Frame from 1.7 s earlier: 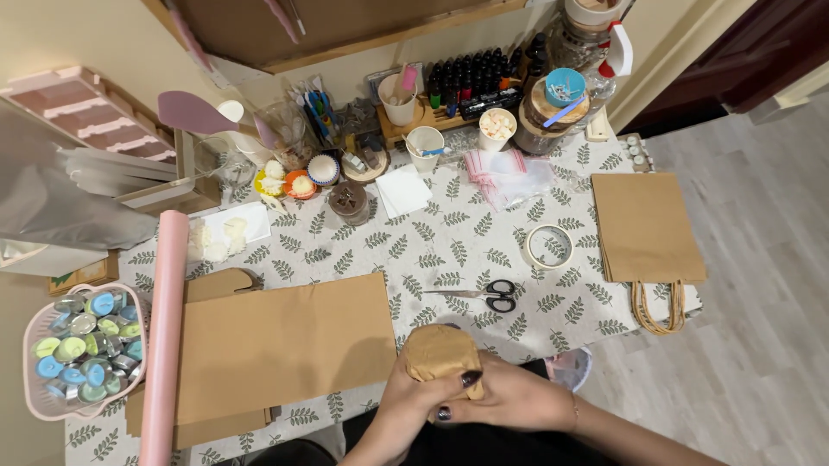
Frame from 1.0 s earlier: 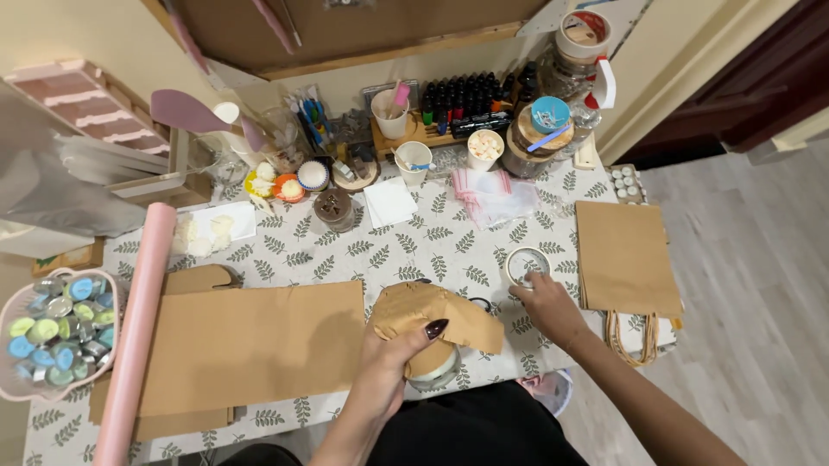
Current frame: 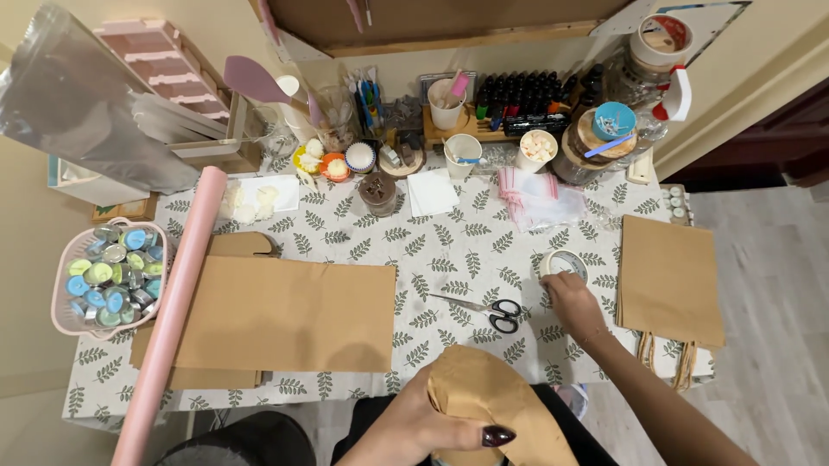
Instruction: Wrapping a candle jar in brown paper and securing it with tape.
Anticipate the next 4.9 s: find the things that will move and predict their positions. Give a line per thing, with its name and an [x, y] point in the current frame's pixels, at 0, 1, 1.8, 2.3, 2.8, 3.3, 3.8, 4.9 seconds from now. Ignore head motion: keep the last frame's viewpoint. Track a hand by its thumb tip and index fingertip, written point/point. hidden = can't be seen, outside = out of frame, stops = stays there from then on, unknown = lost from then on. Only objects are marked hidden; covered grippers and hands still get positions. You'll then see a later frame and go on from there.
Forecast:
candle jar covered in brown paper: [482, 404] [367, 320] [373, 263] [379, 285] [382, 288] [376, 283] [378, 276] [357, 292]
roll of masking tape: [563, 269] [410, 407] [490, 334] [499, 309] [432, 366] [412, 383] [397, 380] [438, 353]
left hand: [478, 431]/[492, 367] [375, 333]/[403, 316] [370, 253]/[385, 237] [403, 317]/[386, 252] [417, 312]/[419, 275] [381, 299]/[406, 277] [385, 287]/[397, 262] [403, 321]/[351, 259]
right hand: [547, 290]/[543, 284] [438, 391]/[397, 358] [525, 356]/[509, 331] [488, 239]/[478, 211] [466, 287]/[466, 275] [447, 335]/[449, 319] [435, 345]/[430, 337] [449, 285]/[451, 256]

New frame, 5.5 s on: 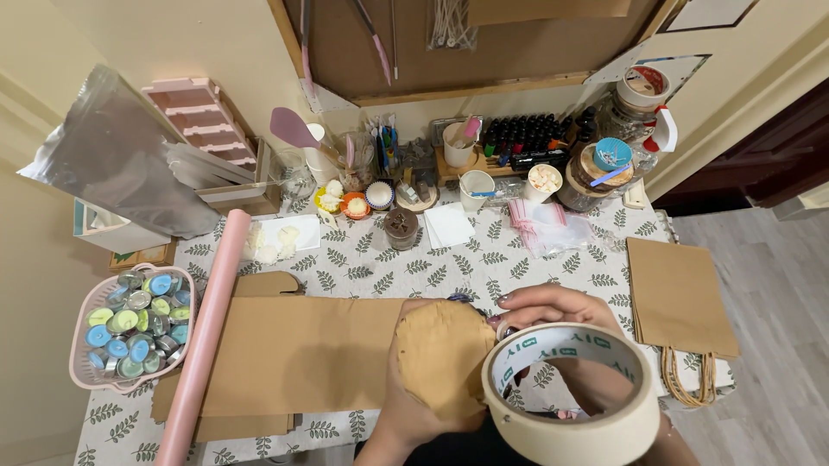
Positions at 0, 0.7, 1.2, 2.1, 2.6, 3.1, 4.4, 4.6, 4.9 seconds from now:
candle jar covered in brown paper: [443, 356] [455, 368] [450, 362] [444, 343] [475, 277] [481, 291] [489, 289] stops
roll of masking tape: [570, 392] [591, 423] [563, 424] [598, 347] [587, 365] [581, 355] [508, 368] [497, 367] [513, 385]
left hand: [492, 402]/[450, 315] [480, 436]/[469, 325] [462, 425]/[456, 317] [456, 368]/[459, 316] [501, 287]/[465, 263] [499, 302]/[460, 272] [470, 344]/[467, 340] [447, 349]/[444, 346] [429, 347]/[429, 342]
right hand: [557, 333]/[510, 303] [523, 368]/[502, 276] [503, 367]/[505, 295] [585, 336]/[559, 323] [588, 353]/[568, 345] [588, 342]/[573, 334] [517, 403]/[486, 368] [490, 406]/[496, 402] [504, 405]/[517, 410]

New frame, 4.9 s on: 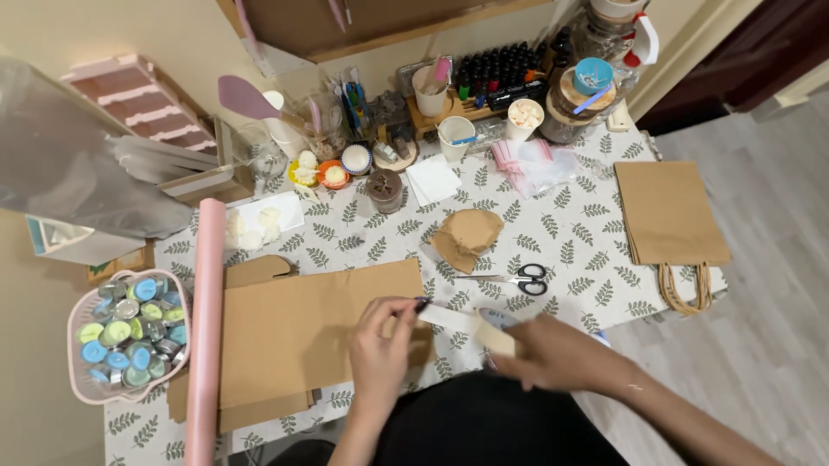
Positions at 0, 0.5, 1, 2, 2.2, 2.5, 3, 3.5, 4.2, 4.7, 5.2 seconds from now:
candle jar covered in brown paper: [469, 234] [469, 234] [469, 234] [469, 234] [469, 234] [469, 234] [469, 234] [469, 234] [470, 232] [461, 225] [455, 222]
roll of masking tape: [501, 334] [540, 328] [566, 312] [548, 279] [543, 282] [554, 285] [571, 262] [563, 256] stops
left hand: [412, 310]/[411, 305] [389, 300]/[391, 293] [388, 306]/[391, 298] [402, 279]/[402, 266] [399, 272]/[396, 246] [408, 285]/[409, 277] [465, 301]/[461, 298] [491, 303]/[487, 299] [479, 228]/[443, 217] [475, 229]/[431, 222] [478, 230]/[432, 217]
right hand: [496, 353]/[510, 355] [533, 354]/[553, 355] [554, 355]/[558, 341] [531, 302]/[541, 306] [525, 305]/[537, 311] [538, 307]/[545, 310] [566, 289]/[569, 285] [507, 297]/[502, 279] [520, 289]/[516, 281] [522, 270]/[519, 265] [485, 249]/[485, 248]

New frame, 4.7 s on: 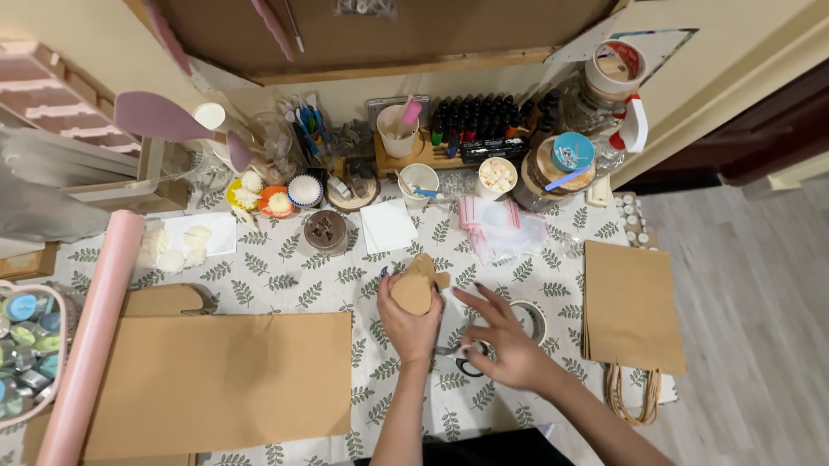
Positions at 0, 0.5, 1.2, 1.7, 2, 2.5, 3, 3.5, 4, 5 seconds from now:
candle jar covered in brown paper: [414, 290] [411, 287] [409, 293] [411, 295] [412, 293] [412, 287] [423, 415] outside outside [313, 436]
roll of masking tape: [525, 322] [525, 322] [525, 322] [525, 322] [525, 322] [525, 322] [412, 320] [435, 352] [462, 390] hidden
left hand: [433, 291]/[386, 276] [437, 291]/[388, 270] [439, 301]/[379, 276] [441, 304]/[387, 274] [439, 304]/[401, 275] [441, 296]/[405, 271] [414, 436]/[428, 348] outside/[407, 453] outside/[371, 457] [356, 462]/[286, 370]
right hand: [472, 354]/[470, 347] [437, 320]/[437, 318] [438, 319]/[431, 318] [442, 324]/[432, 323] [442, 323]/[432, 323] [449, 317]/[445, 318] [561, 359]/[551, 358] outside outside outside/[359, 429]

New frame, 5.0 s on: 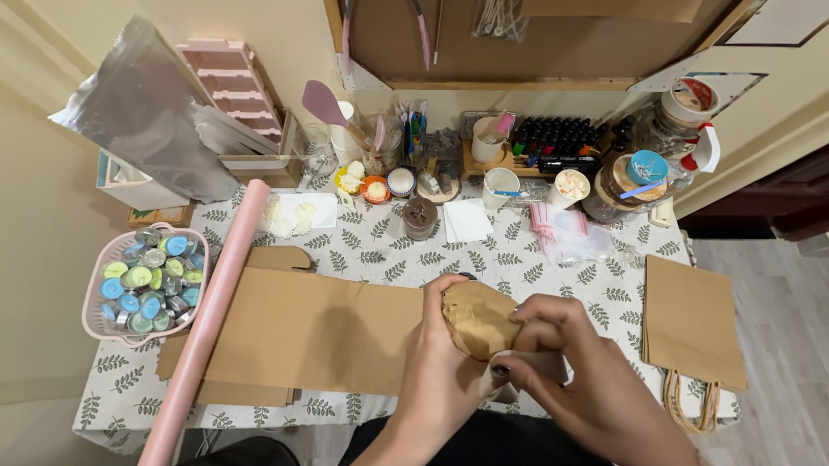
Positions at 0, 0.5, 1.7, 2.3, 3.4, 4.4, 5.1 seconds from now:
candle jar covered in brown paper: [481, 322] [476, 317] [488, 379] [481, 357] [464, 349] [477, 364] [476, 386]
left hand: [504, 352]/[459, 277] [518, 359]/[461, 283] [468, 354]/[478, 323] [454, 332]/[465, 296] [435, 325]/[448, 291] [495, 405]/[474, 316] [486, 426]/[476, 359]
right hand: [504, 367]/[520, 317] [490, 352]/[518, 299] [537, 365]/[536, 345] [560, 414]/[546, 393] [518, 397]/[505, 360] [560, 435]/[531, 407] [568, 422]/[565, 414]

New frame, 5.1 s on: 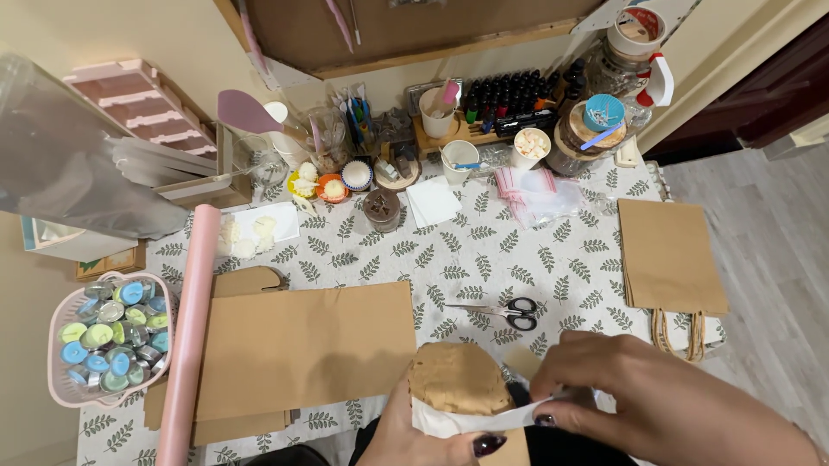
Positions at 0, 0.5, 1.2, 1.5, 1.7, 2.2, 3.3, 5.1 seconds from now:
candle jar covered in brown paper: [460, 392] [463, 399] [451, 405] [444, 405] [442, 404] [441, 392] [434, 400] hidden
roll of masking tape: hidden [522, 367] [497, 340] [491, 341] hidden hidden hidden [488, 354]
left hand: [473, 437]/[457, 360] [471, 445]/[455, 356] [474, 446]/[465, 360] [475, 449]/[476, 380] [472, 442]/[482, 392] [428, 453]/[477, 382] [454, 432]/[474, 392] unknown
right hand: [553, 423]/[550, 412] [553, 422]/[545, 410] [512, 386]/[527, 373] [504, 378]/[510, 358] [496, 373]/[505, 361] [497, 367]/[486, 360] [502, 373]/[494, 362] [473, 380]/[460, 355]

